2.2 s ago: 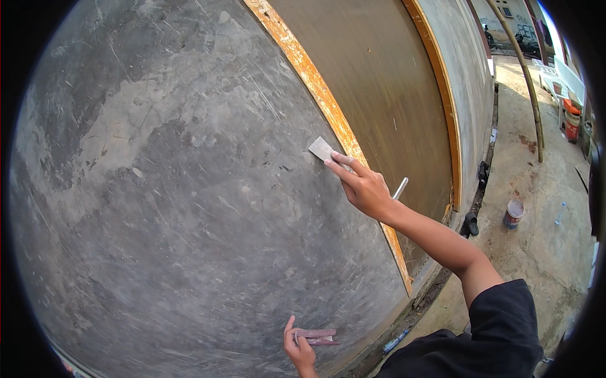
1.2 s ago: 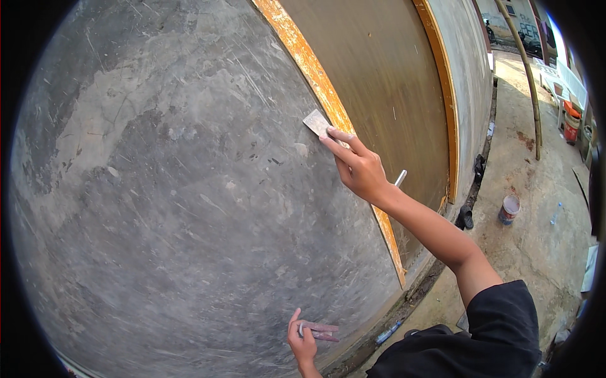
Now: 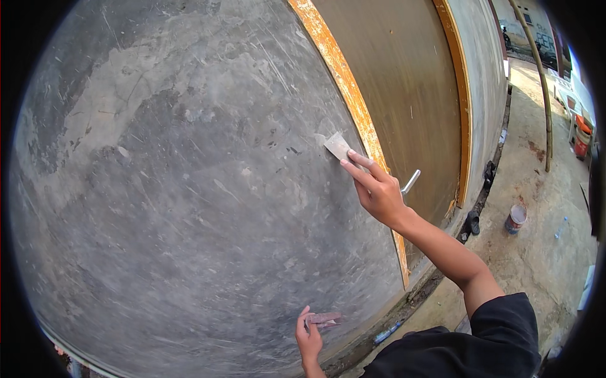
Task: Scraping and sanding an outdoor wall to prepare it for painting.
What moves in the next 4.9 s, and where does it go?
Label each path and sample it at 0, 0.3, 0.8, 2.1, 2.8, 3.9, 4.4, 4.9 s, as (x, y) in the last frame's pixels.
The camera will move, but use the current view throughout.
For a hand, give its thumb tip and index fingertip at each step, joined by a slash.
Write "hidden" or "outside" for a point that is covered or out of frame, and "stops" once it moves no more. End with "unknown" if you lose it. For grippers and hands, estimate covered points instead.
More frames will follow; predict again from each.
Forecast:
metal putty knife: (343, 151) (343, 158) (340, 139) (376, 264) (363, 265) (421, 204) (393, 165) (364, 135)
folded sandpaper sheet: (323, 319) (329, 317) (329, 326) (350, 271) (356, 278) (311, 135) (318, 147) (322, 155)
left hand: (311, 319)/(314, 314) (317, 315)/(319, 310) (318, 325)/(320, 320) (349, 267)/(329, 250) (376, 303)/(366, 285) (340, 137)/(312, 111) (336, 150)/(318, 125) (337, 157)/(321, 133)
right hand: (358, 176)/(344, 162) (358, 183)/(343, 168) (358, 166)/(345, 151) (370, 282)/(374, 250) (363, 286)/(374, 243) (424, 217)/(417, 197) (399, 183)/(390, 159) (360, 156)/(367, 129)

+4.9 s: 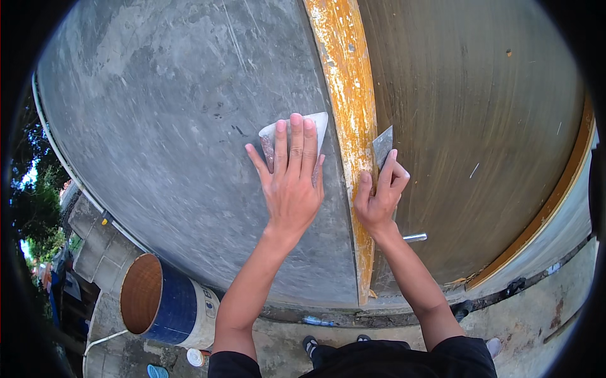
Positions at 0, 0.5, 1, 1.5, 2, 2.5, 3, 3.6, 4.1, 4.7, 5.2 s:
folded sandpaper sheet: (294, 146) (299, 147) (304, 147) (293, 131) (298, 130) (295, 132) (295, 128) (294, 113) (297, 120) (296, 122) (295, 126)
left hand: (316, 157)/(308, 121) (333, 160)/(315, 123) (334, 156)/(322, 122) (324, 141)/(313, 106) (325, 142)/(317, 108) (324, 144)/(318, 110) (322, 139)/(316, 105) (326, 128)/(318, 93) (321, 135)/(318, 99) (327, 136)/(316, 101) (324, 139)/(314, 104)

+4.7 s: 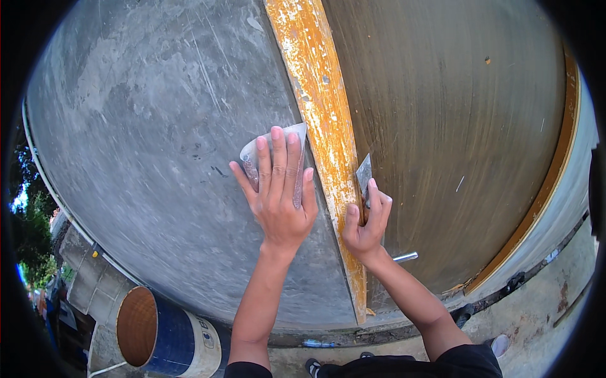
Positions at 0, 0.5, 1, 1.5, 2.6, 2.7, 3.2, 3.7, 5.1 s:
folded sandpaper sheet: (275, 161) (274, 164) (268, 160) (280, 163) (248, 84) (239, 59) (240, 63) (250, 82) hidden
left hand: (307, 172)/(293, 137) (304, 175)/(291, 140) (304, 170)/(288, 136) (307, 175)/(295, 141) (284, 91)/(266, 53) (280, 68)/(260, 31) (278, 70)/(262, 33) (282, 89)/(266, 51) unknown
right hand: (349, 205)/(370, 182) (349, 206)/(371, 183) (348, 205)/(369, 181) (351, 206)/(371, 182) (351, 205)/(370, 181) (353, 204)/(372, 180) (355, 206)/(373, 181) (356, 200)/(372, 180) (353, 187)/(375, 173)

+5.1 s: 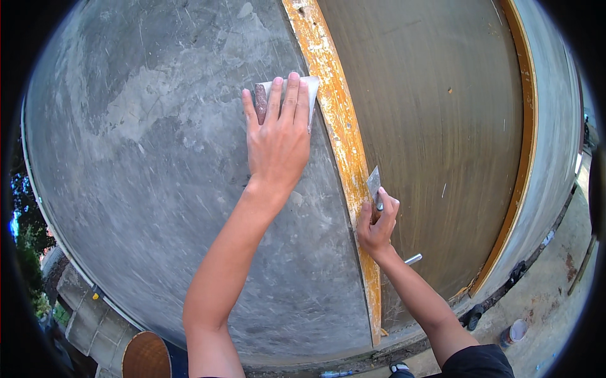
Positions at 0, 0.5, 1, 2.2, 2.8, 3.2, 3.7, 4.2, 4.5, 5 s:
folded sandpaper sheet: hidden hidden (289, 106) (247, 91) (253, 83) (257, 81) (277, 106) (295, 136) (299, 133) (304, 129)

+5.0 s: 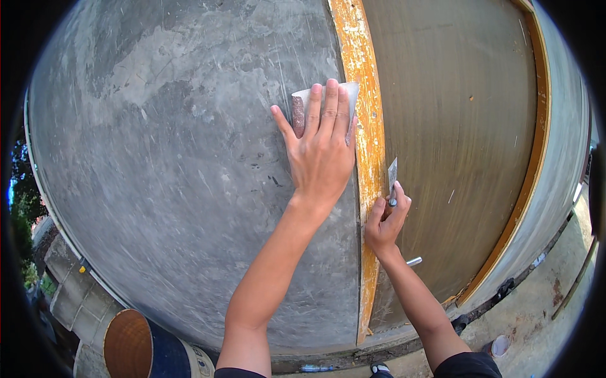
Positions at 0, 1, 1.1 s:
folded sandpaper sheet: (324, 112) (289, 152) (286, 152)
left hand: (351, 127)/(344, 93) (314, 155)/(305, 124) (313, 158)/(304, 127)

